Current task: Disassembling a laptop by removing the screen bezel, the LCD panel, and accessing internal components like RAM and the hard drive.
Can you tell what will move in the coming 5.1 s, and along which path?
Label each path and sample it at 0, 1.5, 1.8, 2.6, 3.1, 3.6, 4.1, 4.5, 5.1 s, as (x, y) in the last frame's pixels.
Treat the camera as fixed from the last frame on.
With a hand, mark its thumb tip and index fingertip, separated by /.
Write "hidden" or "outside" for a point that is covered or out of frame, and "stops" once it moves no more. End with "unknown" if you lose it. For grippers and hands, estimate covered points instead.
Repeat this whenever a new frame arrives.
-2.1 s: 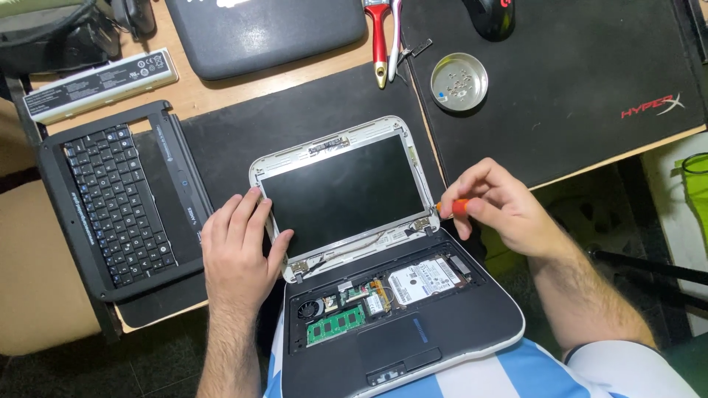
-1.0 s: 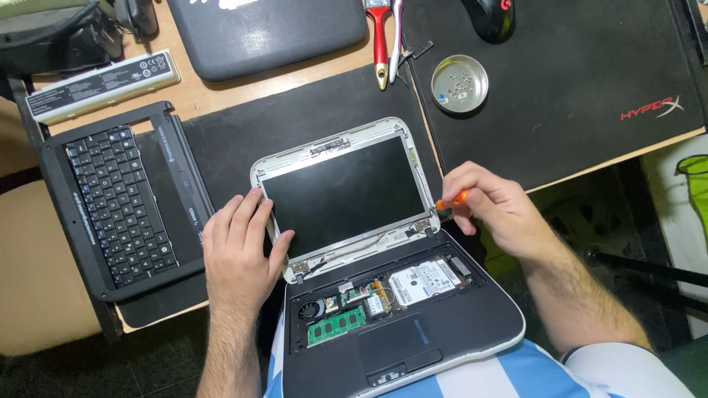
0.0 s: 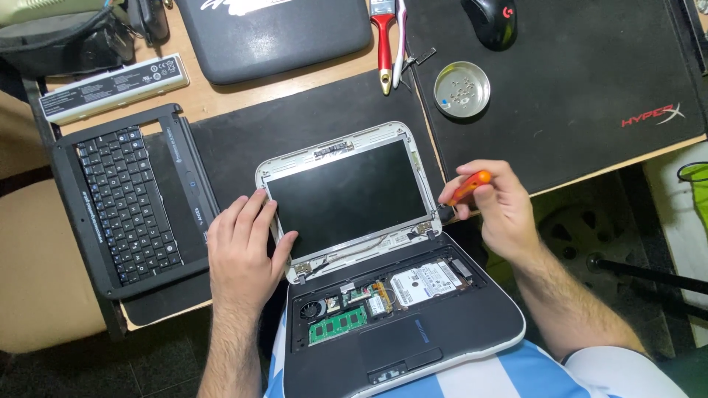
orange and red screwdriver: (465, 189) (300, 234) (278, 238) (262, 266) (251, 286) (256, 281) (254, 279) (252, 273) (249, 270)
open netbook with exposed internals: (374, 262) (362, 267) stops
left hand: (295, 229)/(273, 203) (275, 280)/(279, 273) (279, 280)/(280, 274) (280, 284)/(277, 280) (277, 279)/(274, 278) stops
right hand: (483, 183)/(461, 169) (295, 251)/(286, 232) (279, 253)/(265, 230) (265, 288)/(249, 278) (251, 301)/(234, 295) (250, 293)/(240, 279) (248, 285)/(241, 275) (246, 278)/(239, 275) (246, 272)/(244, 284)

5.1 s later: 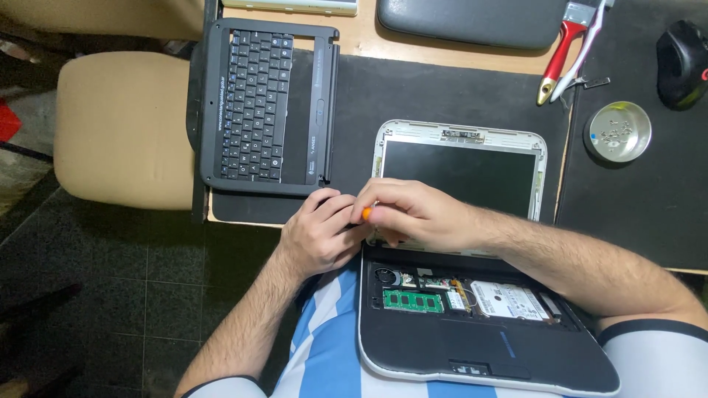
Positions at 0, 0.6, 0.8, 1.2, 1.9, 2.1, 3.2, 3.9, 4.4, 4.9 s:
orange and red screwdriver: (367, 214) (370, 210) (377, 199) (379, 197) (377, 204) (377, 205) (378, 217) (377, 215) (383, 204) (487, 175)
left hand: (370, 233)/(365, 230) (368, 233)/(361, 233) (367, 233)/(368, 231) (365, 232)/(367, 232) (366, 240)/(366, 238) (367, 241)/(362, 238) (371, 241)/(367, 242) (365, 247)/(365, 255) (358, 234)/(361, 236) (378, 218)/(374, 220)
right hand: (367, 215)/(355, 225) (362, 229)/(360, 212) (372, 207)/(361, 191) (374, 204)/(363, 187) (373, 213)/(362, 196) (373, 215)/(362, 198) (378, 225)/(358, 206) (375, 213)/(362, 218) (381, 209)/(363, 203) (517, 153)/(492, 145)

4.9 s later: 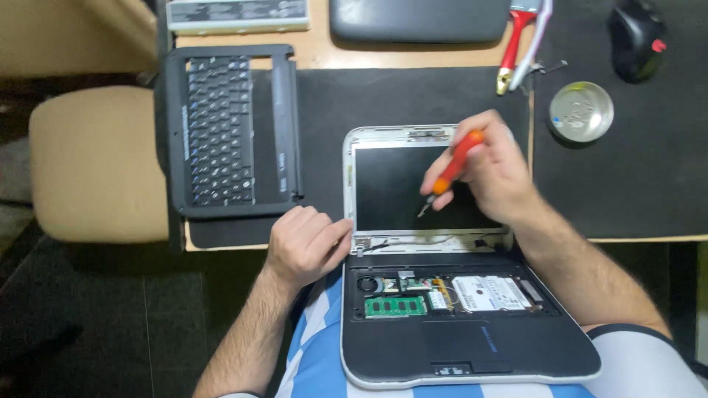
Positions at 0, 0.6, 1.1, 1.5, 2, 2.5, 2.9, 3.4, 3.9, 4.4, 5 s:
orange and red screwdriver: (451, 170) (696, 107) outside (620, 143) (573, 179) (599, 190) (616, 178) (614, 158) (574, 113) (621, 88) (631, 163)
open netbook with exposed internals: (438, 261) (437, 258) (438, 258) (439, 260) (438, 259) (439, 260) (441, 243) (442, 229) (442, 226) (445, 217) (445, 217)
LCD panel: (426, 188) (426, 188) (426, 188) (426, 188) (426, 188) (426, 188) (426, 188) (426, 188) (439, 146) (442, 150) (445, 177)
left hand: (353, 226)/(350, 227) (348, 209)/(345, 213) (342, 210)/(342, 214) (322, 207)/(341, 205) (356, 222)/(349, 181) (363, 238)/(357, 186) (363, 217)/(353, 166) (349, 163)/(344, 123) (359, 120)/(369, 91) (368, 118)/(367, 104) (358, 188)/(360, 184)
right hand: (475, 146)/(453, 140) (676, 92)/(689, 99) (689, 102)/(687, 105) (601, 145)/(576, 161) (534, 187)/(543, 197) (552, 194)/(567, 205) (562, 182)/(582, 190) (554, 160)/(582, 170) (531, 125)/(558, 106) (539, 129)/(592, 110) (544, 188)/(604, 181)

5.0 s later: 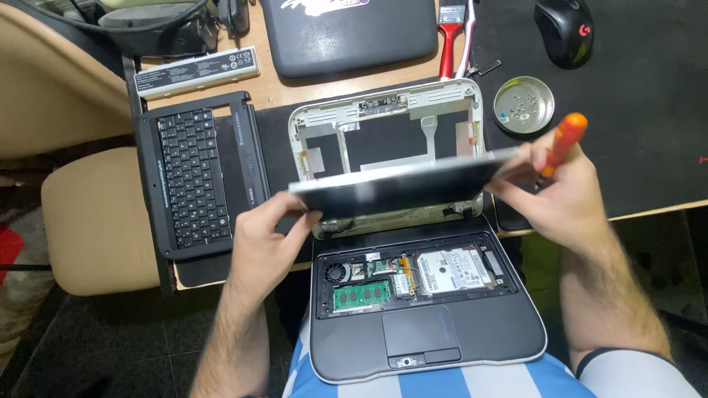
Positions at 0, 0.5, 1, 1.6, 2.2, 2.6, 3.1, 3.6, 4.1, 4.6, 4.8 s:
orange and red screwdriver: (560, 150) (569, 241) (554, 230) (493, 189) (475, 183) (475, 184) (473, 189) (474, 190) (475, 189) (471, 196) (466, 197)
LCD panel: (403, 188) (406, 255) (408, 255) (416, 257) (413, 256) (411, 256) stops
left hand: (314, 213)/(314, 209) (314, 259)/(320, 262) (314, 263)/(328, 266) (418, 228)/(414, 211) (410, 215)/(412, 211) stops
right hand: (491, 185)/(539, 171) (499, 255)/(547, 249) (494, 253)/(531, 250) (467, 207)/(472, 195) (450, 203)/(475, 173) (450, 203)/(472, 173) (451, 206)/(469, 179) (449, 208)/(470, 184) (450, 207)/(474, 184) (447, 212)/(469, 188) (442, 216)/(463, 191)

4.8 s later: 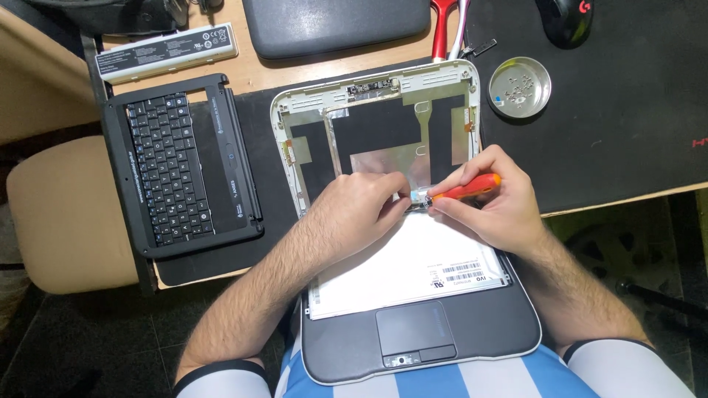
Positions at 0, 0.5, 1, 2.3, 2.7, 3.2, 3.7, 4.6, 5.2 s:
orange and red screwdriver: (467, 189) (462, 186) (465, 186) (546, 159) (538, 158) stops
LCD panel: (404, 253) (404, 253) (405, 252) (404, 251) (406, 254) (411, 255) (433, 237) outside outside
left hand: (402, 201)/(406, 199) (401, 201)/(405, 199) (404, 200)/(408, 196) (411, 200)/(408, 201) (371, 201)/(375, 203) (314, 243)/(316, 234) (304, 230)/(316, 222) (284, 203)/(284, 180) (297, 199)/(277, 151)
right hand: (437, 206)/(459, 179) (435, 204)/(456, 177) (435, 202)/(457, 178) (536, 159)/(562, 164) (527, 153)/(536, 162) (484, 219)/(478, 209) (514, 203)/(507, 201) outside outside

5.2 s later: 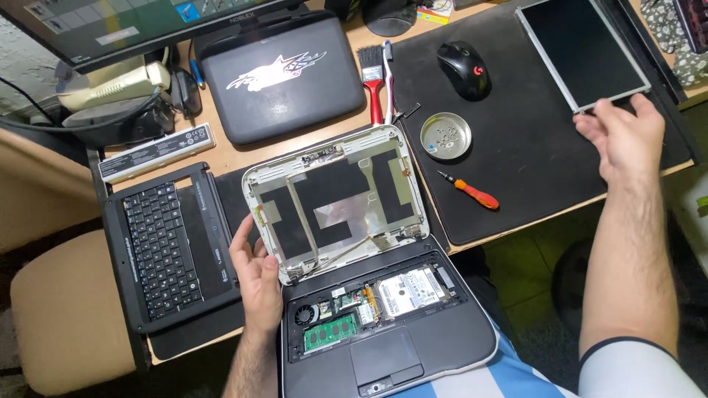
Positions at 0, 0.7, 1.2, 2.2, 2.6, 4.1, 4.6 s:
open netbook with exposed internals: (360, 264) (360, 272) (359, 271) (335, 210) (338, 209) (323, 209) (330, 205)
LCD panel: (582, 50) (517, 62) stops
left hand: (270, 257)/(251, 219) (277, 260)/(259, 225) (274, 292)/(266, 252) (292, 235)/(250, 202) (337, 237)/(289, 192) (289, 249)/(260, 213) (291, 246)/(261, 210)
right hand: (599, 100)/(637, 98) (536, 131)/(540, 120) (441, 231)/(420, 196) (378, 215)/(409, 151) (358, 230)/(364, 174) (362, 213)/(369, 156) (422, 188)/(435, 165)

